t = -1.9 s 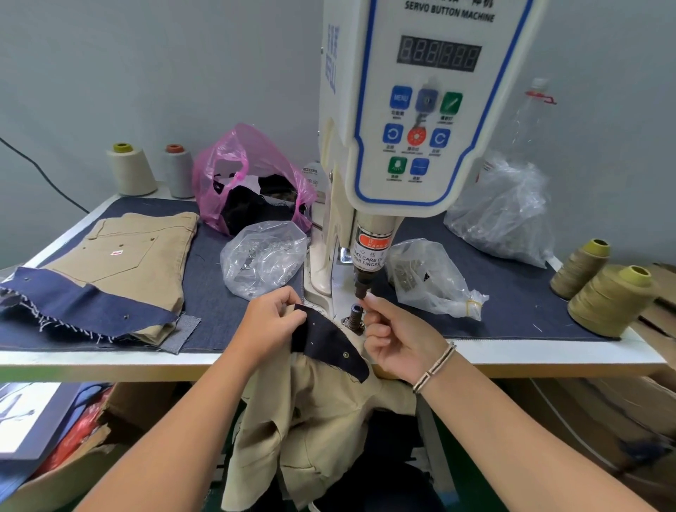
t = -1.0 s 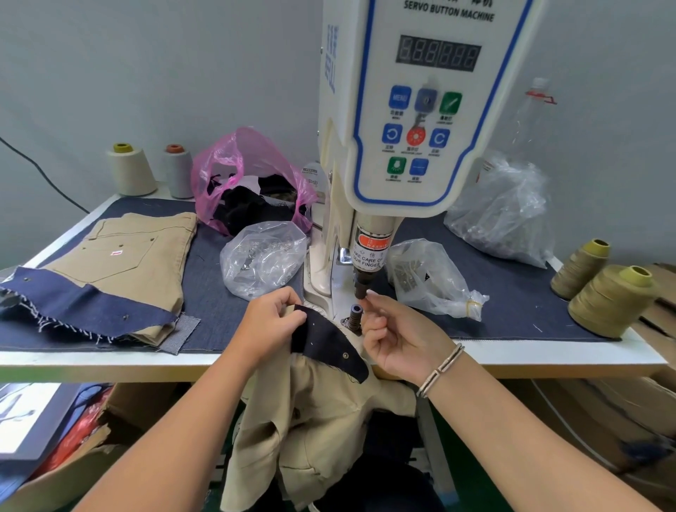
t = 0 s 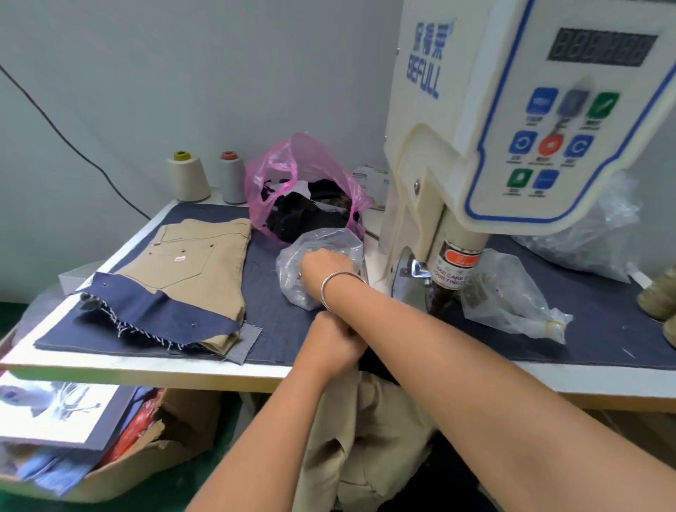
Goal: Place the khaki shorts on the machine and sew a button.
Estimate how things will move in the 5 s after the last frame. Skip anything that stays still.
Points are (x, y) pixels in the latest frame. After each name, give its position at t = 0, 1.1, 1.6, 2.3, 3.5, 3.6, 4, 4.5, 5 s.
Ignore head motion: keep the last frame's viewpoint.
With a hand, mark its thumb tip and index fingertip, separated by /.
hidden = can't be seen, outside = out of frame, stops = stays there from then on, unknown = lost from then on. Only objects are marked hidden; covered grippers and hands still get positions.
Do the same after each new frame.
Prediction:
khaki shorts: (359, 438) (351, 435) (368, 434) (367, 436) (427, 422) (429, 417) stops
small metal button back: hidden (306, 306) (434, 317) (439, 314) hidden hidden hidden hidden hidden
left hand: (363, 327)/(357, 338) (345, 373)/(351, 365) (371, 338)/(366, 337) (371, 339)/(368, 337) (419, 327)/(402, 338) (416, 321)/(404, 333) (411, 318)/(407, 329) stops
right hand: (313, 284)/(311, 273) (306, 309)/(305, 312) (433, 318)/(438, 323) (440, 318)/(431, 313) (472, 322)/(460, 324) (474, 321)/(461, 322) (476, 319)/(470, 321) stops

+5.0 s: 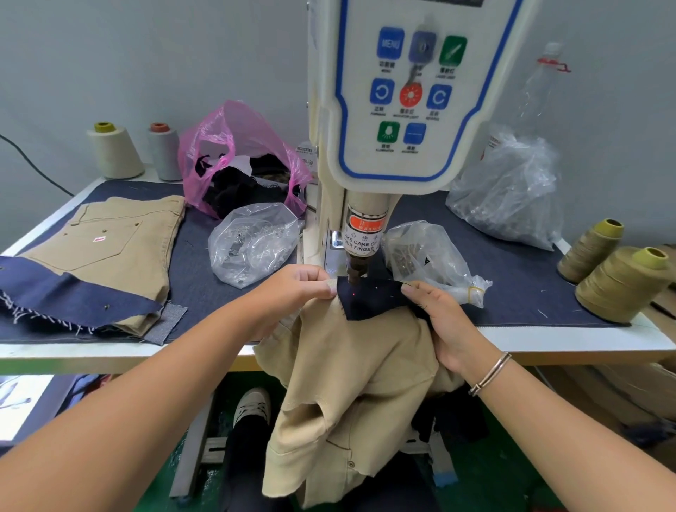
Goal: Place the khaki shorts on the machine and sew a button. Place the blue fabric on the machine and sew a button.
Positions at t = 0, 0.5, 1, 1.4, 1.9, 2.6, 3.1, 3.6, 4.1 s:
khaki shorts: (346, 382) (351, 387) (328, 417) (322, 398) (125, 300) (98, 323) (78, 272) (124, 299) (106, 312)
black fabric scrap: hidden hidden hidden hidden hidden hidden (238, 186) (235, 143) (209, 158)
left hand: (338, 291)/(334, 298) (335, 294)/(334, 304) (368, 320)/(367, 320) (235, 351)/(266, 271) (23, 137)/(52, 142) (146, 210)/(144, 225) (244, 198)/(221, 182) (216, 152)/(214, 137) (190, 174)/(209, 163)
right hand: (400, 287)/(392, 291) (397, 295)/(383, 297) (338, 348)/(329, 345) (320, 257)/(287, 268) (261, 213)/(259, 171) (166, 333)/(158, 289) (170, 324)/(167, 277) (174, 329)/(166, 287) (166, 330)/(158, 290)

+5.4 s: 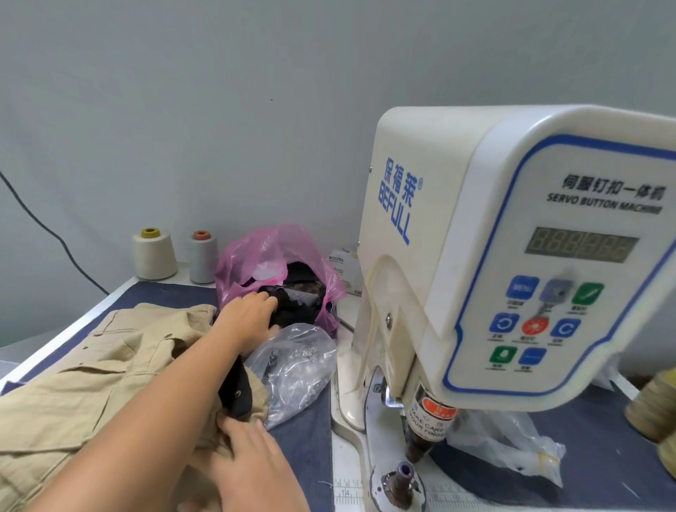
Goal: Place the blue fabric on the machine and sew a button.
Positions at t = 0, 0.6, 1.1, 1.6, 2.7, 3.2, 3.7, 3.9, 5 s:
khaki shorts: (111, 406) (126, 390) (166, 425) (165, 436) hidden (159, 436) outside outside hidden
blue fabric strip: hidden hidden (290, 280) hidden hidden (281, 252) (207, 397) (198, 466) (184, 454)
black fabric scrap: hidden hidden (269, 286) (280, 245) hidden hidden hidden hidden hidden
left hand: (277, 319)/(272, 309) (277, 297)/(286, 285) (272, 263)/(268, 264) (267, 225)/(272, 222) (291, 296)/(316, 283) (275, 227)/(285, 219) (231, 371)/(250, 358) (214, 444)/(241, 402) unknown
right hand: (190, 445)/(206, 404) (226, 439)/(245, 428) (187, 443)/(212, 396) (188, 454)/(212, 397) unknown

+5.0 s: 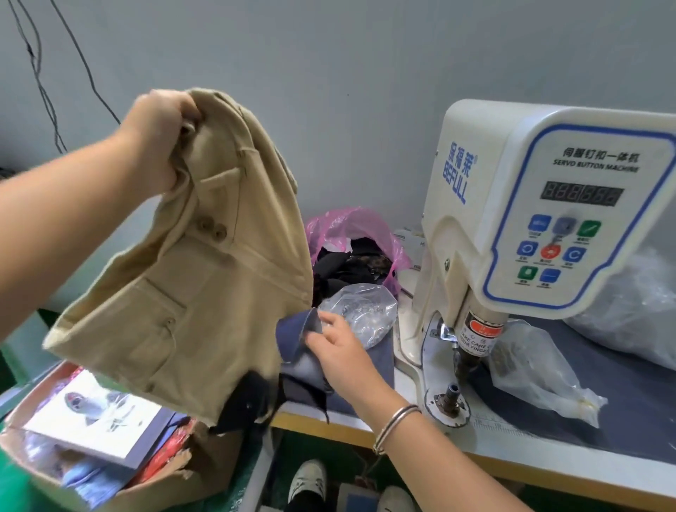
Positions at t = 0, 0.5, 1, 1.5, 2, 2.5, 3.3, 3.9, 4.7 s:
khaki shorts: hidden hidden (286, 364) (273, 381) (261, 382) (263, 375) (261, 375) (266, 374) (267, 369)
blue fabric strip: (299, 346) (373, 355) (382, 291) (327, 354) (332, 387) stops
right hand: (307, 330)/(295, 340) (382, 314)/(367, 320) (395, 249)/(376, 249) (338, 319)/(331, 318) (338, 337)/(339, 350) (358, 320)/(349, 318) (346, 310)/(347, 312) (345, 318)/(351, 311) (355, 316)/(349, 315)

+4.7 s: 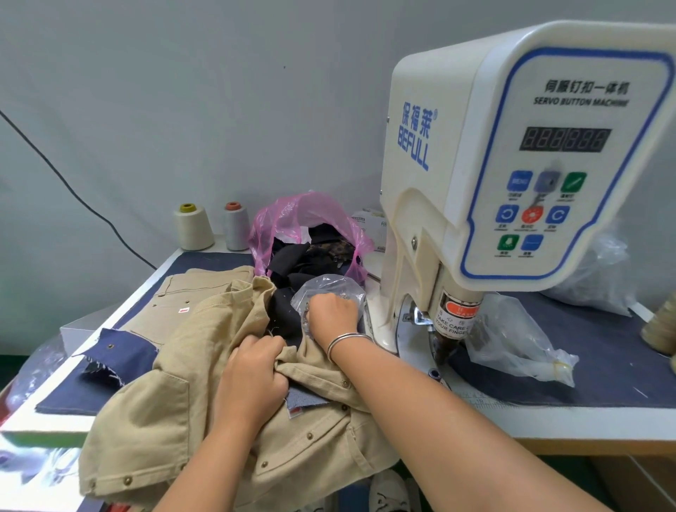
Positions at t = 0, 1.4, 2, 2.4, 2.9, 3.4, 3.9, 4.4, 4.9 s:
small metal button back: hidden (375, 369) (434, 365) (434, 365) hidden hidden hidden hidden hidden
right hand: (322, 310)/(316, 309) (375, 376)/(369, 377) (435, 369)/(431, 370) (436, 373)/(431, 368) (499, 339)/(498, 341) (482, 334)/(482, 340) (488, 332)/(489, 334) (505, 329)/(507, 333) (463, 368)/(459, 374)

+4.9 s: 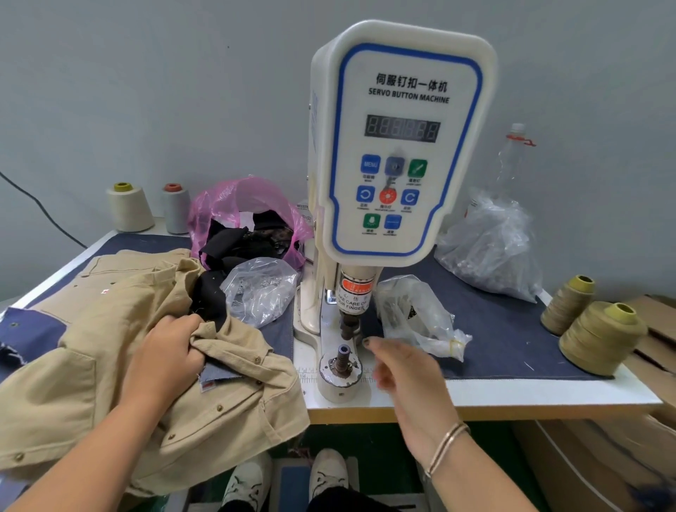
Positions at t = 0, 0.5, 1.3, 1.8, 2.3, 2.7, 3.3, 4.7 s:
khaki shorts: (132, 375) (133, 373) (131, 373) (136, 387) (154, 390) (168, 392) (166, 396) (199, 419)
blue fabric strip: (217, 373) (217, 373) (217, 372) (206, 359) (216, 327) (212, 325) (204, 328) (299, 392)
small metal button cap: (367, 343) (352, 339) (350, 340) hidden hidden hidden hidden hidden
left hand: (192, 350)/(195, 346) (192, 349)/(195, 345) (194, 347)/(197, 344) (199, 349)/(206, 292) (204, 332)/(201, 344) (171, 290)/(187, 284) (139, 321)/(160, 281) (251, 348)/(244, 342)
right hand: (366, 344)/(363, 349) (345, 340)/(346, 349) (351, 337)/(344, 342) (222, 361)/(219, 312) (272, 332)/(259, 277) (265, 305)/(262, 291) (276, 316)/(268, 298) (344, 399)/(333, 387)

